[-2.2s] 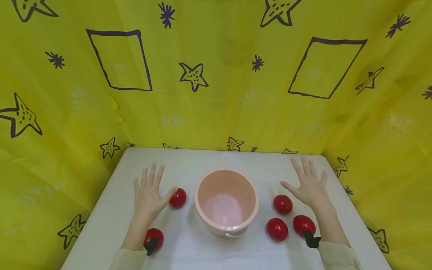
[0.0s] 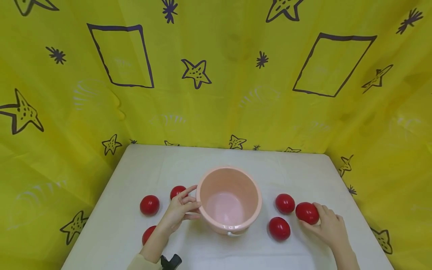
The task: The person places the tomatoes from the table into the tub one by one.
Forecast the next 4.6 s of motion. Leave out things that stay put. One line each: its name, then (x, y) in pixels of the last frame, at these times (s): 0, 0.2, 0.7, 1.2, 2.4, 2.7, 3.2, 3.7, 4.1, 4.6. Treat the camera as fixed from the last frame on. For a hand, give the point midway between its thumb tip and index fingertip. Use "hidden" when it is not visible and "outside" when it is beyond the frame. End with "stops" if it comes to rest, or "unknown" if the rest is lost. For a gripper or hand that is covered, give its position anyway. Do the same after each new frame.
red tomato: (307, 213) (301, 199) (263, 180) (227, 186) (216, 201) (216, 201) (216, 198) stops
right hand: (311, 215) (305, 201) (266, 181) (230, 187) (217, 203) (218, 204) (218, 201) (239, 180) (276, 198) (281, 230)

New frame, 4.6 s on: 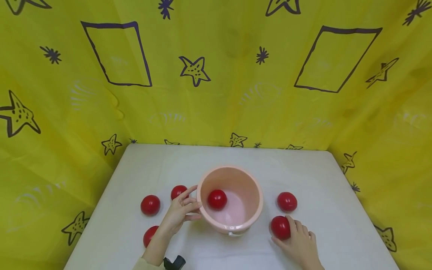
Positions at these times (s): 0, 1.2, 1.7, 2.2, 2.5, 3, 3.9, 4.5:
red tomato: (281, 227) (276, 191) (243, 185) (221, 202) (218, 212) (217, 213) (222, 217) (222, 217)
right hand: (283, 229) (281, 194) (247, 187) (224, 203) (221, 214) (220, 216) (218, 206) (265, 175)

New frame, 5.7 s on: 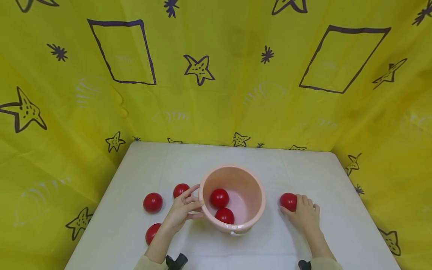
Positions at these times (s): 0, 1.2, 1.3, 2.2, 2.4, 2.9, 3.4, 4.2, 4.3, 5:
red tomato: (289, 202) (260, 174) (254, 176) (233, 197) (232, 200) (236, 202) (237, 203) stops
right hand: (293, 204) (263, 176) (257, 178) (235, 199) (235, 203) (241, 204) (240, 201) (266, 170) (269, 174) (265, 192)

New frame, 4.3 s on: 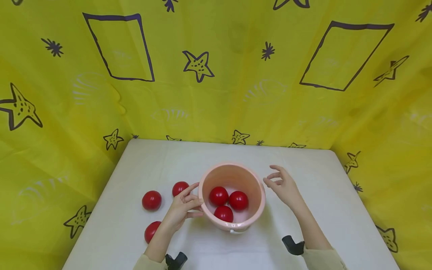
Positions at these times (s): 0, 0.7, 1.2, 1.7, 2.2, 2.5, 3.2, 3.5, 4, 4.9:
red tomato: (151, 231) (151, 231) (151, 231) (151, 231) (157, 233) (156, 233) (177, 199) (196, 185) (233, 190) (241, 210)
left hand: (204, 192) (203, 192) (190, 192) (162, 224) (160, 237) (159, 236) (180, 200) (201, 186) (237, 191) (243, 211)
right hand: (269, 173) (264, 191) stops

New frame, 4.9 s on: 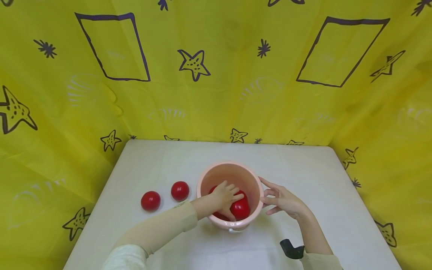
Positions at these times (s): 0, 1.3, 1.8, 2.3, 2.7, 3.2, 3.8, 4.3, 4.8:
red tomato: (151, 201) (151, 201) (151, 201) (151, 200) (151, 199) (163, 176) (207, 168) (234, 179) (234, 182)
left hand: (242, 210) (184, 176) (151, 198) (153, 203) (154, 200) (166, 177) (209, 169) (238, 181) (237, 184)

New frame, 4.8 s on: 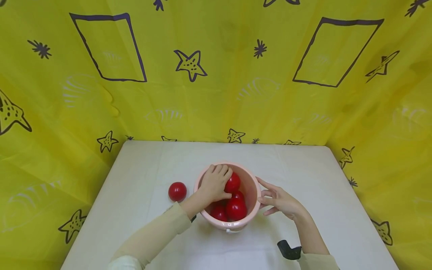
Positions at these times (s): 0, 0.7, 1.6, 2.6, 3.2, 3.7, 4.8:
red tomato: (178, 191) (178, 191) (178, 191) (178, 191) (178, 188) (182, 169) (221, 197)
left hand: (234, 185) (230, 187) (216, 167) (181, 193) (181, 189) (186, 170) (225, 198)

